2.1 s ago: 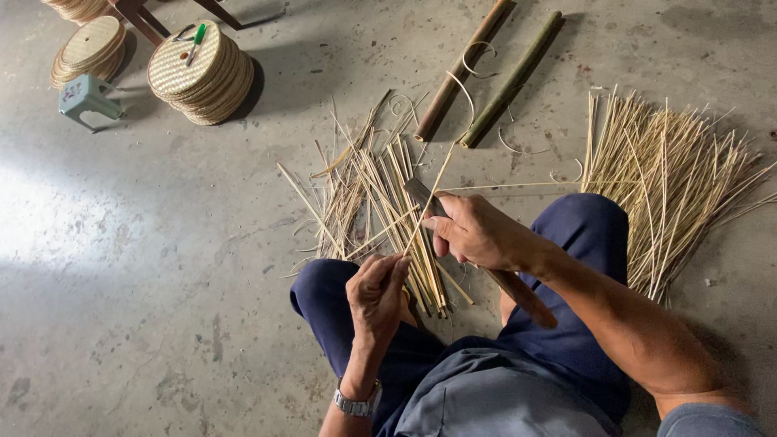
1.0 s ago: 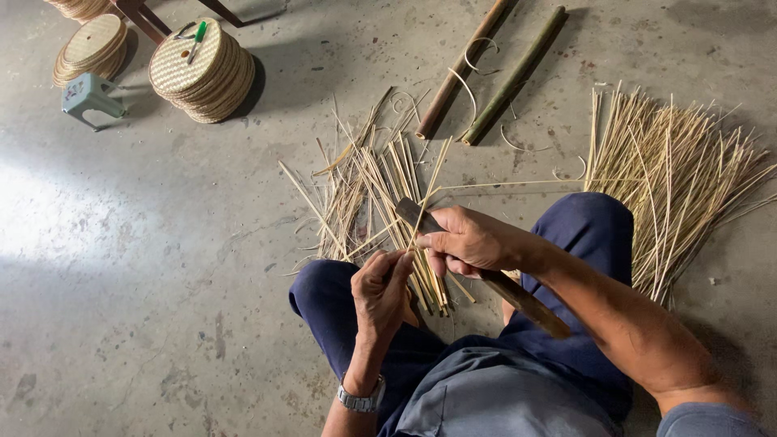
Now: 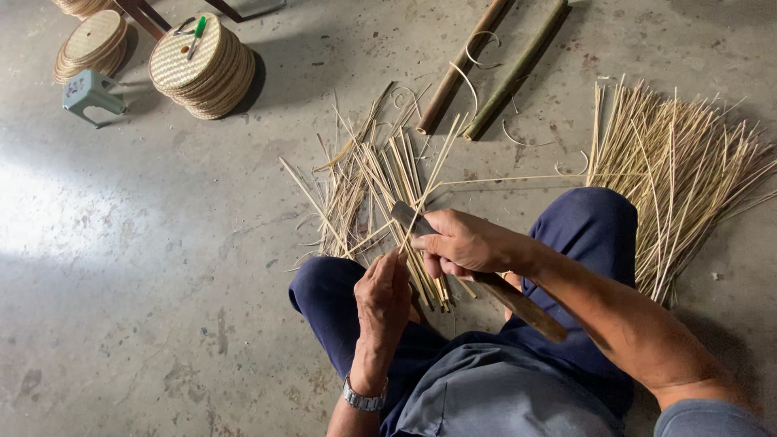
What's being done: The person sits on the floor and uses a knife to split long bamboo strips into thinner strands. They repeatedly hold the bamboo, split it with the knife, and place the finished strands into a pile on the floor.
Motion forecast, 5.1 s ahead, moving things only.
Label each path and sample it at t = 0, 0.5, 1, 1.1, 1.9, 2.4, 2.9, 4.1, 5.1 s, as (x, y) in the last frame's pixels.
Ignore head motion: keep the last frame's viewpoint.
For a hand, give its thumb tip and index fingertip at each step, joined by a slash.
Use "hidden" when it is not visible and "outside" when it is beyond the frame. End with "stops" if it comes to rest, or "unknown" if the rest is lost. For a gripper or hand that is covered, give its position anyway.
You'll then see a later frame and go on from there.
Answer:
wooden-handled splitting knife: (480, 274) (486, 263) (476, 268) (477, 273) (477, 269) (483, 271) (476, 273) (463, 248) (458, 250)
long thin bamboo strip: (410, 228) (420, 215) (422, 209) (423, 207) (424, 208) (429, 197) (440, 178) (399, 166) (394, 160)
left hand: (404, 256)/(403, 247) (396, 270)/(394, 263) (402, 261)/(400, 258) (403, 257)/(399, 251) (397, 274)/(397, 264) (402, 268)/(400, 256) (401, 281)/(389, 262) (383, 248)/(384, 246) (382, 266)/(380, 251)
right hand: (416, 239)/(424, 250) (428, 226)/(429, 236) (421, 232)/(426, 241) (418, 235)/(419, 248) (416, 233)/(425, 245) (423, 232)/(425, 245) (423, 235)/(428, 247) (397, 212)/(408, 226) (399, 213)/(409, 220)

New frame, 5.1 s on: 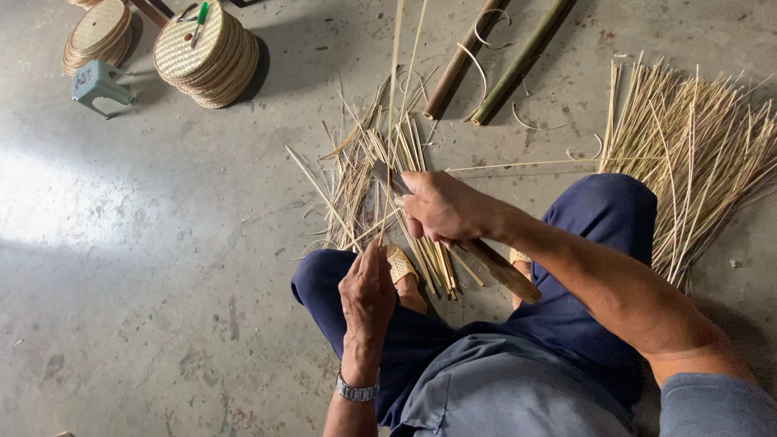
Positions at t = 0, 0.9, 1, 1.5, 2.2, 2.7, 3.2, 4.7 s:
wooden-handled splitting knife: (460, 237) (465, 244) (461, 247) (470, 253) (461, 257) (458, 256) (465, 260) (449, 265)
long thin bamboo strip: (392, 146) (399, 141) (391, 141) (414, 141) (423, 135) (421, 133) (444, 127) (424, 114)
left hand: (384, 255)/(381, 239) (392, 254)/(392, 247) (391, 251)/(392, 250) (392, 251)/(391, 251) (391, 241)/(388, 232) (384, 261)/(382, 249) stops
right hand: (398, 201)/(409, 208) (399, 212)/(410, 220) (397, 213)/(411, 219) (401, 223)/(409, 234) (400, 228)/(413, 235) (397, 223)/(407, 230) (401, 230)/(406, 242) (390, 239)/(389, 245)

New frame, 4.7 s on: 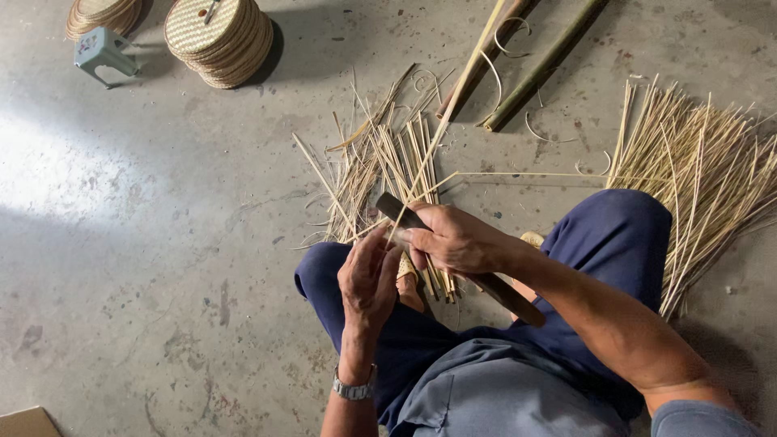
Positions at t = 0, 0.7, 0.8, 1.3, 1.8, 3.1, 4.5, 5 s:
wooden-handled splitting knife: (463, 262) (462, 270) (458, 270) (460, 265) (460, 272) (462, 280) (486, 273) (486, 284)
long thin bamboo strip: (452, 107) (548, 266) (542, 276) (532, 275) (528, 270) (541, 267) (528, 161) (513, 177)
left hand: (395, 250)/(384, 231) (403, 289)/(399, 270) (402, 294)/(398, 272) (399, 291)/(393, 277) (403, 295)/(397, 280) (413, 294)/(408, 278) (394, 274)/(390, 258) (399, 275)/(394, 257)
right hand: (406, 232)/(403, 237) (447, 285)/(430, 275) (453, 298)/(431, 279) (444, 292)/(422, 270) (448, 292)/(427, 278) (449, 295)/(430, 293) (440, 250)/(447, 268) (435, 251)/(435, 271)

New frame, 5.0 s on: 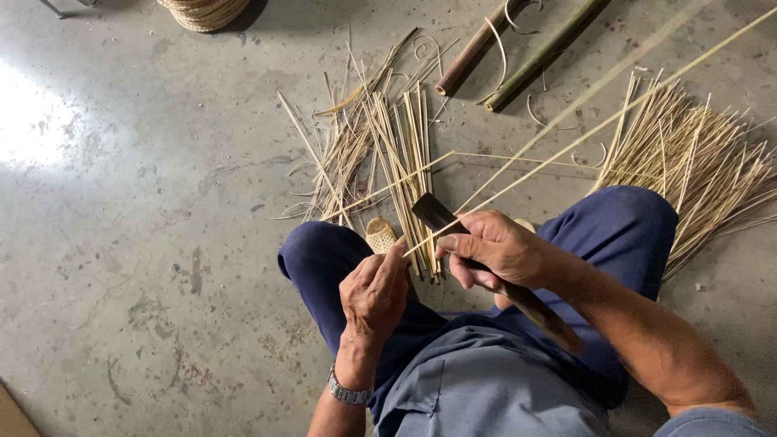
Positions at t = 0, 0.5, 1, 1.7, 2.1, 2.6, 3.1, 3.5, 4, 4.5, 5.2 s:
wooden-handled splitting knife: (498, 276) (490, 268) (489, 274) (489, 270) (480, 267) (476, 277) (468, 282) (463, 275) (471, 290) (470, 291) (465, 287)
long thin bamboo strip: (540, 166) (521, 170) (500, 179) (488, 172) (483, 175) (485, 179) (490, 167) (513, 164) (489, 171) (532, 171) (528, 153)
left hand: (403, 258)/(402, 239) (400, 262)/(397, 235) (399, 264)/(397, 243) (400, 262)/(396, 247) (402, 260)/(402, 246) (404, 262)/(407, 245) (410, 253)/(410, 249) (407, 251)/(409, 249) (412, 259)/(410, 254) (411, 272)/(413, 257) (414, 253)/(416, 246)
right hand: (448, 237)/(444, 258) (441, 237)/(445, 256) (437, 234)/(442, 256) (437, 229)/(435, 246) (428, 237)/(435, 250) (427, 241)/(428, 255) (422, 246)/(423, 261) (415, 248)/(427, 254) (419, 248)/(415, 256) (426, 253)/(418, 259) (425, 250)/(419, 258)

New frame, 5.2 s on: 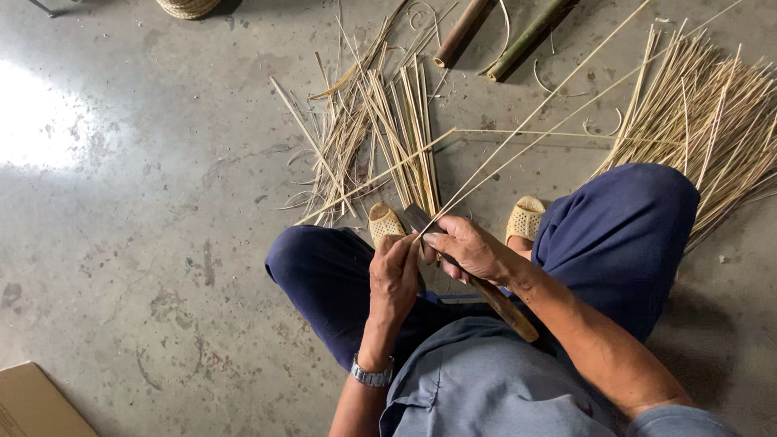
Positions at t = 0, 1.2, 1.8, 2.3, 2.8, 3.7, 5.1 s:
wooden-handled splitting knife: (471, 274) (472, 241) (473, 245) (503, 227) (486, 248) (594, 162) (625, 135)
long thin bamboo strip: (534, 127) (444, 107) (486, 114) (509, 114) (481, 103) (591, 124) (525, 128)
left hand: (415, 244)/(417, 235) (441, 250)/(442, 245) (433, 242)/(436, 244) (396, 240)/(404, 243) (448, 245)/(454, 243) (424, 306)/(429, 300) (382, 289)/(390, 296)
right hand: (428, 238)/(423, 246) (435, 223)/(438, 225) (444, 225)/(443, 225) (474, 201)/(473, 204) (453, 218)/(454, 220) (599, 106)/(581, 105) (657, 52)/(625, 66)

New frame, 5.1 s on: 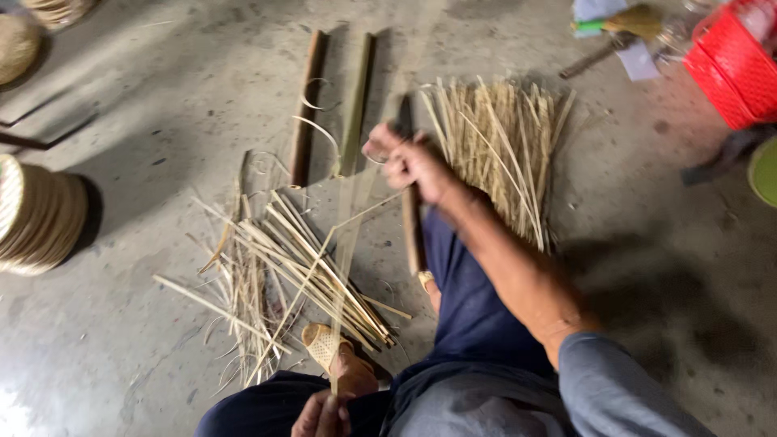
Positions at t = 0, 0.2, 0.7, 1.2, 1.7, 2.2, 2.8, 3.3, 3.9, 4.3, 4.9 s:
wooden-handled splitting knife: (409, 185) (391, 277) (410, 271) (510, 245) (507, 276) (492, 279) (498, 284) (519, 305) (523, 306) (495, 303) (489, 297)
long thin bamboo strip: (358, 206) (282, 198) (350, 140) (483, 128) (485, 172) (477, 179) stops
left hand: (334, 397)/(345, 399) (328, 365)/(340, 360) (381, 293)/(393, 287) (337, 316)/(334, 302) (352, 369)/(348, 365) (358, 379)/(353, 374) (359, 377)/(357, 379) (347, 398)/(342, 400) (347, 405)/(344, 399) (348, 395)/(347, 388) (349, 398)/(348, 390)
right hand: (386, 132)/(379, 145) (347, 243)/(346, 258) (376, 254)/(369, 259) (492, 219)/(490, 218) (494, 248)/(495, 251) (484, 256)/(482, 257) (488, 260)/(488, 261) (511, 273)/(513, 283) (515, 275)/(523, 280) (482, 273)/(489, 282) (475, 273)/(483, 279)

